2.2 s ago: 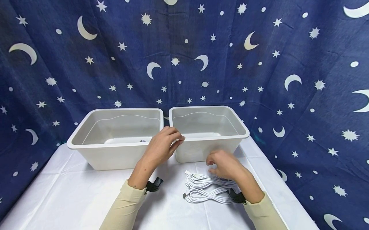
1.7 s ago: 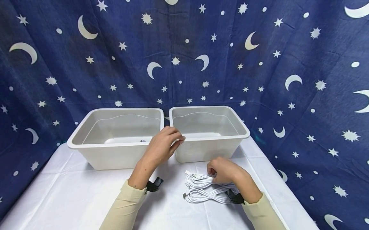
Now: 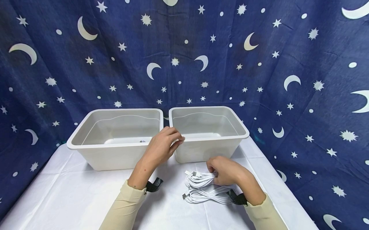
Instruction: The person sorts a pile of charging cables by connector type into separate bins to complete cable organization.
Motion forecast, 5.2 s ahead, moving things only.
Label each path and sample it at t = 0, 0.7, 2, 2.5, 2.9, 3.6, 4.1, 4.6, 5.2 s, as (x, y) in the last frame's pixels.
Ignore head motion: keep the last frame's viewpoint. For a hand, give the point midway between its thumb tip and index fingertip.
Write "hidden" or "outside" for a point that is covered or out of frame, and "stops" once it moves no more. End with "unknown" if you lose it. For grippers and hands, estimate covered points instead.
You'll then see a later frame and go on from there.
coiled white charging cable: (208, 178) (209, 172) (208, 143) (209, 133) (209, 132) hidden hidden hidden hidden
right hand: (217, 177) (218, 170) (217, 144) (217, 134) (217, 133) (217, 133) (214, 139) (211, 148) (211, 163)

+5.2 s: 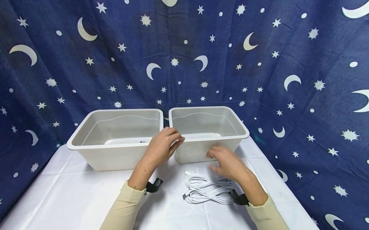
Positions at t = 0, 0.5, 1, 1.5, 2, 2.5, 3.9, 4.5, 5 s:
coiled white charging cable: (209, 181) (209, 181) (209, 181) (207, 181) (207, 181) (207, 179) (208, 169) (207, 161) (207, 152)
right hand: (211, 164) (214, 176) (215, 183) (216, 184) (217, 182) (216, 178) (220, 168) (219, 160) (219, 151)

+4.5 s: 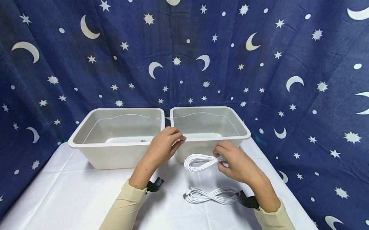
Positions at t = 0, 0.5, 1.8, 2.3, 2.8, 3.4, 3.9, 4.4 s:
coiled white charging cable: (209, 161) (209, 151) (209, 131) hidden hidden hidden hidden hidden
right hand: (220, 160) (221, 151) (220, 131) (221, 134) (218, 137) (215, 147) (213, 160) (214, 178)

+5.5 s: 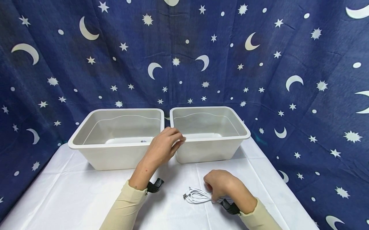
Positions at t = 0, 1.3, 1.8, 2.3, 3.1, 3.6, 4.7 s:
coiled white charging cable: (206, 196) (205, 192) (205, 186) (204, 179) (202, 164) (202, 155) (208, 134)
right hand: (215, 197) (215, 192) (214, 184) (211, 178) (208, 163) (209, 154) (215, 134)

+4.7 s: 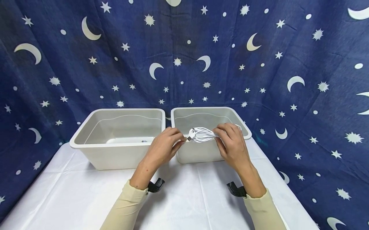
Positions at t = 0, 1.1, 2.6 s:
right hand: (216, 134) (215, 135) (205, 154)

